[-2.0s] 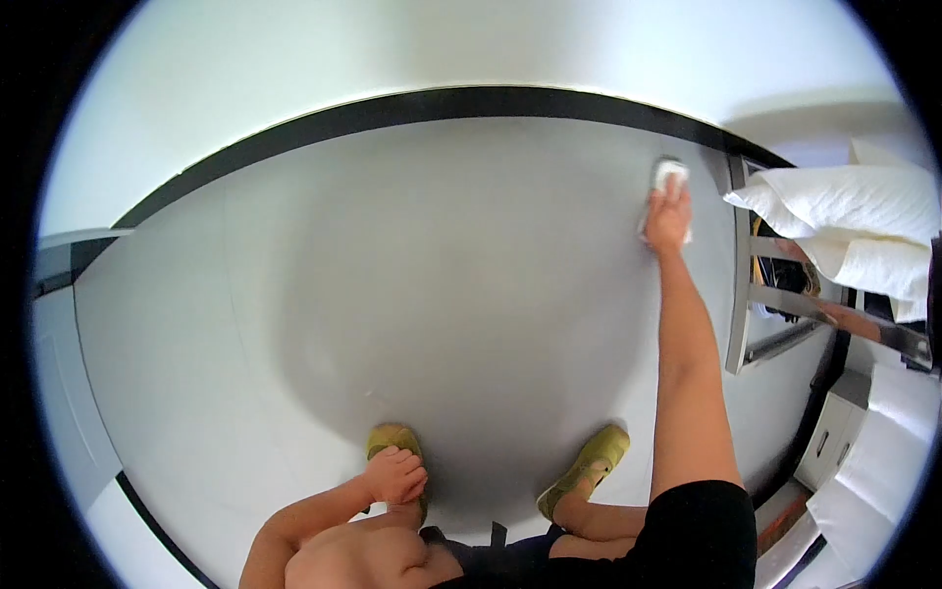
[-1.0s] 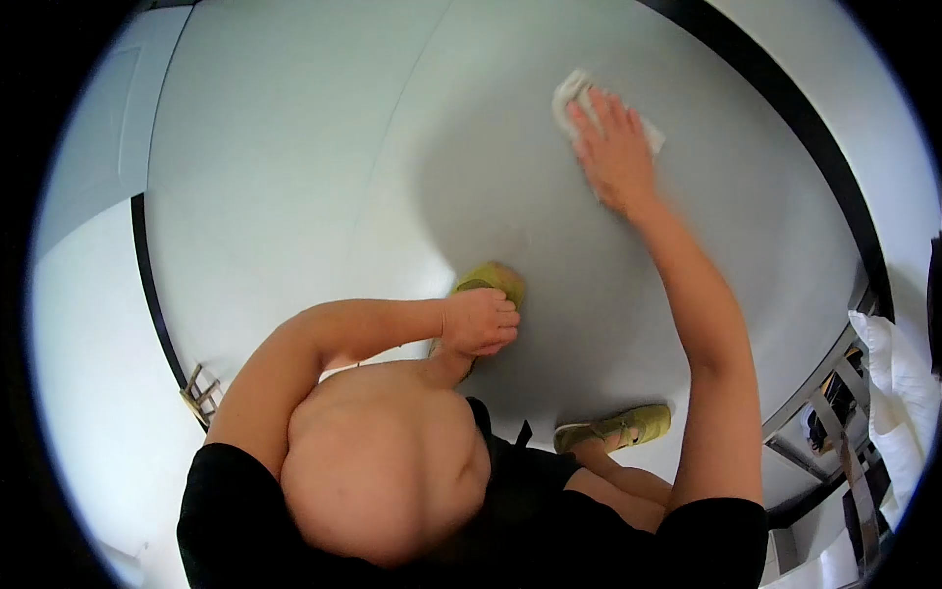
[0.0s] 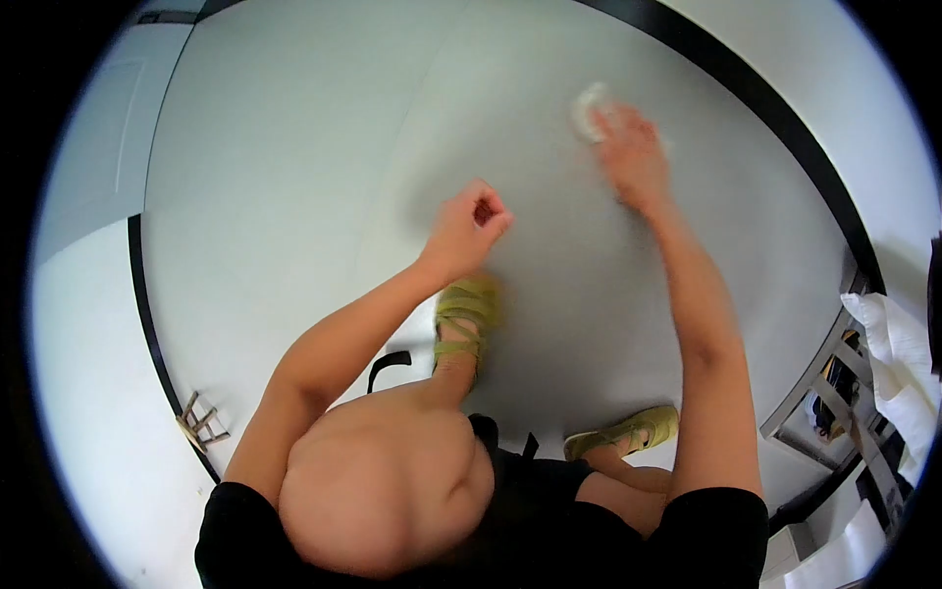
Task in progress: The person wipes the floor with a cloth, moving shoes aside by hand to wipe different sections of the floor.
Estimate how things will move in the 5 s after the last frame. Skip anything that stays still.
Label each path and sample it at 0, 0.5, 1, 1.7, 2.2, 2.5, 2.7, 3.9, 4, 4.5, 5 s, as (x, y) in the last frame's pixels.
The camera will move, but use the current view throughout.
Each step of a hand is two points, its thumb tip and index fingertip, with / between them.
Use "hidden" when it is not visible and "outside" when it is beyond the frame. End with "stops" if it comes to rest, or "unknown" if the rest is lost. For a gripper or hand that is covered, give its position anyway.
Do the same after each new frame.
white cleaning cloth: (615, 130) (763, 189) (536, 88) (590, 23) (499, 149) (531, 21) (517, 0) (623, 99) (599, 130) (542, 150) (616, 198)
left hand: (502, 219)/(496, 213) (480, 203)/(483, 196) (522, 219)/(514, 215) (468, 233)/(461, 229) (479, 243)/(473, 237) (477, 245)/(471, 240) (475, 246)/(469, 242) (483, 283)/(476, 275) (491, 287)/(483, 278) (489, 272)/(481, 265) (512, 347)/(513, 338)
right hand: (609, 145)/(609, 112) (752, 165)/(772, 160) (530, 106)/(523, 74) (588, 39)/(572, 14) (503, 163)/(469, 149) (525, 45)/(509, 24) (506, 9)/outside (611, 116)/(603, 85) (584, 151)/(576, 116) (552, 172)/(527, 147) (591, 216)/(598, 178)

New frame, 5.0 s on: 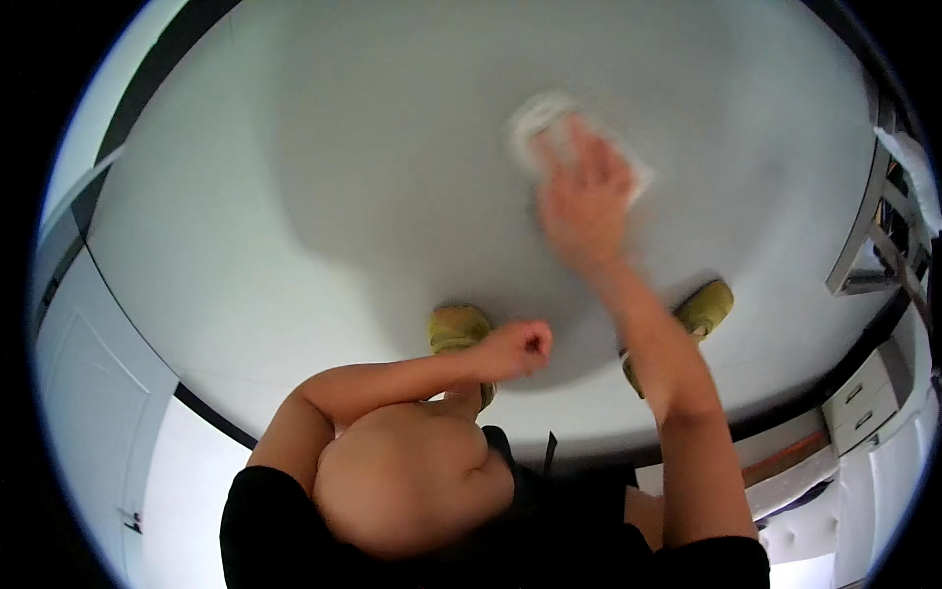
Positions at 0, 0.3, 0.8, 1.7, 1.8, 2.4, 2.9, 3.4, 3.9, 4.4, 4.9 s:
white cleaning cloth: (571, 149) (473, 253) (690, 174) (672, 174) (645, 165) (699, 254) (703, 274) (687, 375) (721, 421) (720, 410) (737, 419)
left hand: (541, 363)/(538, 356) (525, 421)/(528, 416) (517, 415)/(523, 411) (485, 416)/(487, 405) (484, 416)/(484, 405) (532, 419)/(534, 409) (542, 422)/(541, 412) (559, 452)/(548, 443) (700, 447)/(710, 439) (715, 416)/(721, 409) (782, 419)/(794, 400)
right hand: (551, 187)/(534, 140) (464, 280)/(435, 274) (668, 195)/(655, 172) (651, 185)/(654, 153) (619, 187)/(612, 156) (688, 281)/(668, 277) (685, 292)/(686, 274) (695, 383)/(695, 354) (718, 447)/(739, 398) (702, 425)/(748, 393) (754, 425)/(770, 409)

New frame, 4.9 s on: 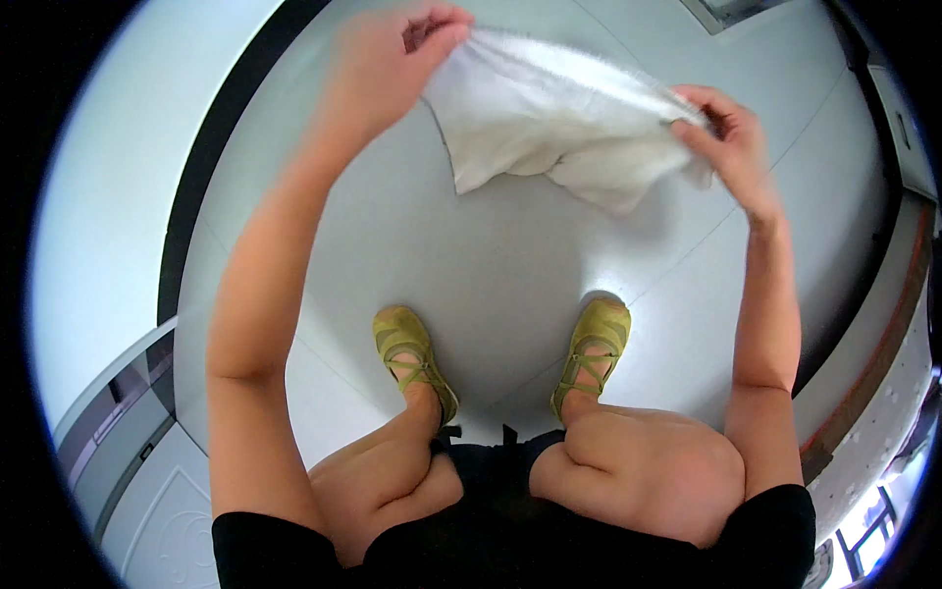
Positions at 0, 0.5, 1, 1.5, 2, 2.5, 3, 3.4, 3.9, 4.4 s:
white cleaning cloth: (567, 118) (550, 156) (553, 146) (554, 153) (697, 84) (619, 57) (540, 45) (452, 240) (647, 77) (499, 268)
left hand: (453, 33)/(454, 20) (453, 227)/(455, 216) (532, 188)/(546, 168) (555, 188)/(565, 182) (402, 116)/(411, 116) (330, 268)/(335, 265) (340, 270)/(345, 265) (379, 272)/(383, 269) (365, 286)/(370, 280) (385, 283)/(390, 276)
right hand: (675, 126)/(671, 95) (652, 225)/(642, 210) (629, 119)/(594, 84) (615, 127)/(599, 119) (699, 68)/(690, 56) (576, 64)/(591, 24) (517, 76)/(491, 49) (463, 286)/(414, 275) (624, 83)/(607, 51) (507, 313)/(460, 285)

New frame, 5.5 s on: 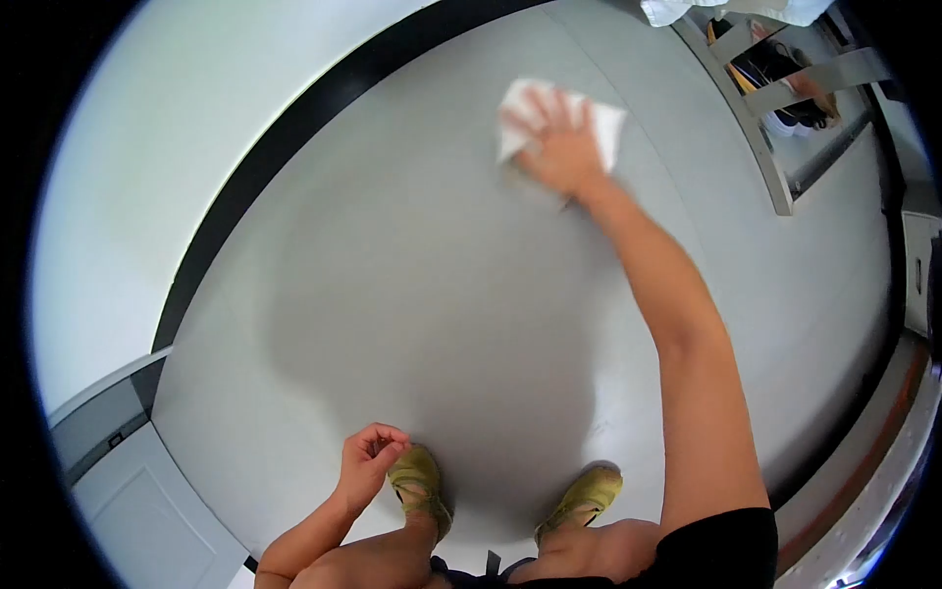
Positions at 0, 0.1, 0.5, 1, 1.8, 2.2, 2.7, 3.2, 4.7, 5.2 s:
white cleaning cloth: (559, 135) (513, 216) (477, 426) (667, 306) (551, 379) (690, 357) (572, 449) (728, 389) (783, 286) (791, 251)
left hand: (401, 443)/(404, 439) (401, 446)/(405, 444) (407, 475)/(412, 471) (398, 480)/(403, 477) (469, 450)/(474, 449) (463, 460)/(468, 458) (517, 489)/(522, 488) (679, 537)/(682, 538) (657, 464)/(657, 460) (658, 457)/(659, 454)
right hand: (517, 164)/(510, 118) (483, 266)/(460, 213) (481, 455)/(443, 454) (641, 314)/(637, 273) (537, 411)/(509, 394) (661, 359)/(675, 325) (561, 469)/(549, 461) (744, 392)/(737, 375) (771, 281)/(782, 260) (784, 247)/(794, 230)

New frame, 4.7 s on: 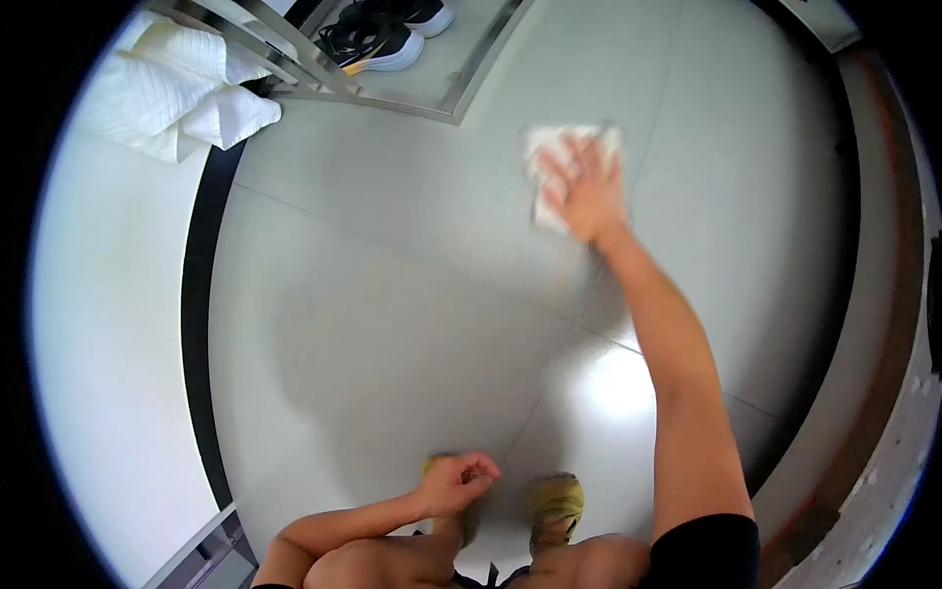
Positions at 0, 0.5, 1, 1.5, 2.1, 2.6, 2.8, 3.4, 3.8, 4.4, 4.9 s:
white cleaning cloth: (575, 177) (564, 128) (704, 261) (676, 255) (609, 386) (770, 369) (699, 313) (786, 392) (713, 246) (810, 346) (823, 280)
left hand: (487, 482)/(493, 476) (474, 476)/(478, 473) (474, 482)/(478, 478) (503, 495)/(507, 491) (524, 504)/(529, 502) (493, 500)/(498, 497) (523, 497)/(527, 495) (511, 495)/(514, 493) (520, 498)/(523, 494) (496, 367)/(498, 297) (539, 326)/(551, 241)
right hand: (548, 189)/(545, 153) (544, 136)/(545, 105) (675, 262)/(695, 230) (649, 266)/(661, 232) (583, 408)/(582, 376) (761, 349)/(781, 343) (671, 317)/(691, 288) (793, 363)/(800, 362) (691, 254)/(699, 228) (804, 333)/(817, 329) (824, 264)/(831, 270)

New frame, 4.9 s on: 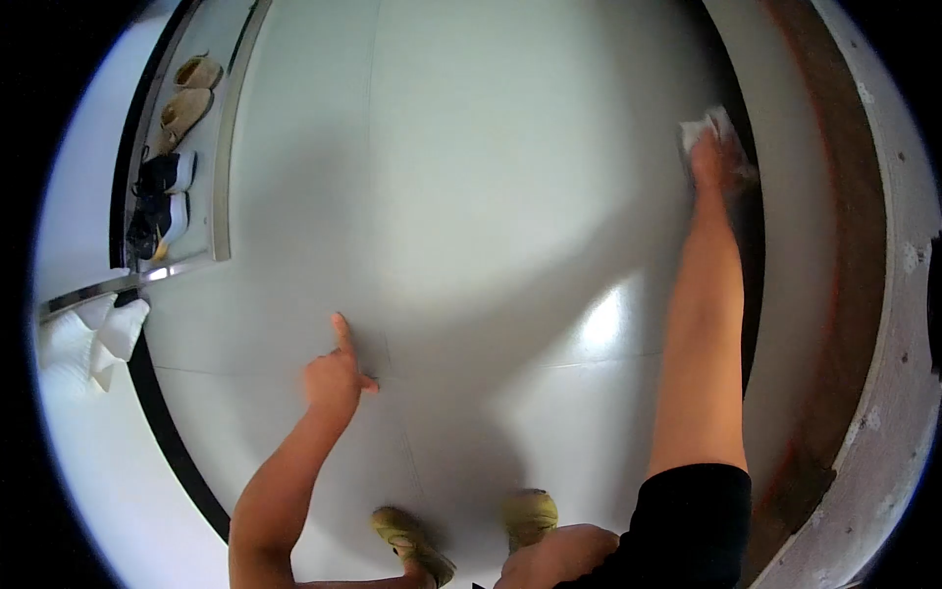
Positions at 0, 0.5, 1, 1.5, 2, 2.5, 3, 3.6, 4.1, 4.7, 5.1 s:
white cleaning cloth: (715, 147) (378, 239) (459, 181) (414, 441) (341, 287) (396, 472) (342, 331) (428, 485) (466, 378) (482, 445) (540, 442)
left hand: (367, 392)/(331, 317) (369, 393)/(333, 318) (361, 384)/(329, 318) (349, 508)/(341, 506) (348, 525)/(349, 535) (375, 537)/(370, 543) (410, 546)/(398, 548) (432, 544)/(417, 543) (473, 576)/(458, 568) (476, 570)/(459, 562) (480, 563)/(461, 560)
right hand: (705, 128)/(722, 129) (363, 280)/(340, 246) (428, 205)/(417, 167) (425, 467)/(393, 450) (323, 304)/(314, 272) (421, 496)/(395, 499) (344, 358)/(320, 337) (448, 509)/(418, 506) (448, 398)/(437, 368) (458, 456)/(461, 431) (507, 447)/(536, 427)

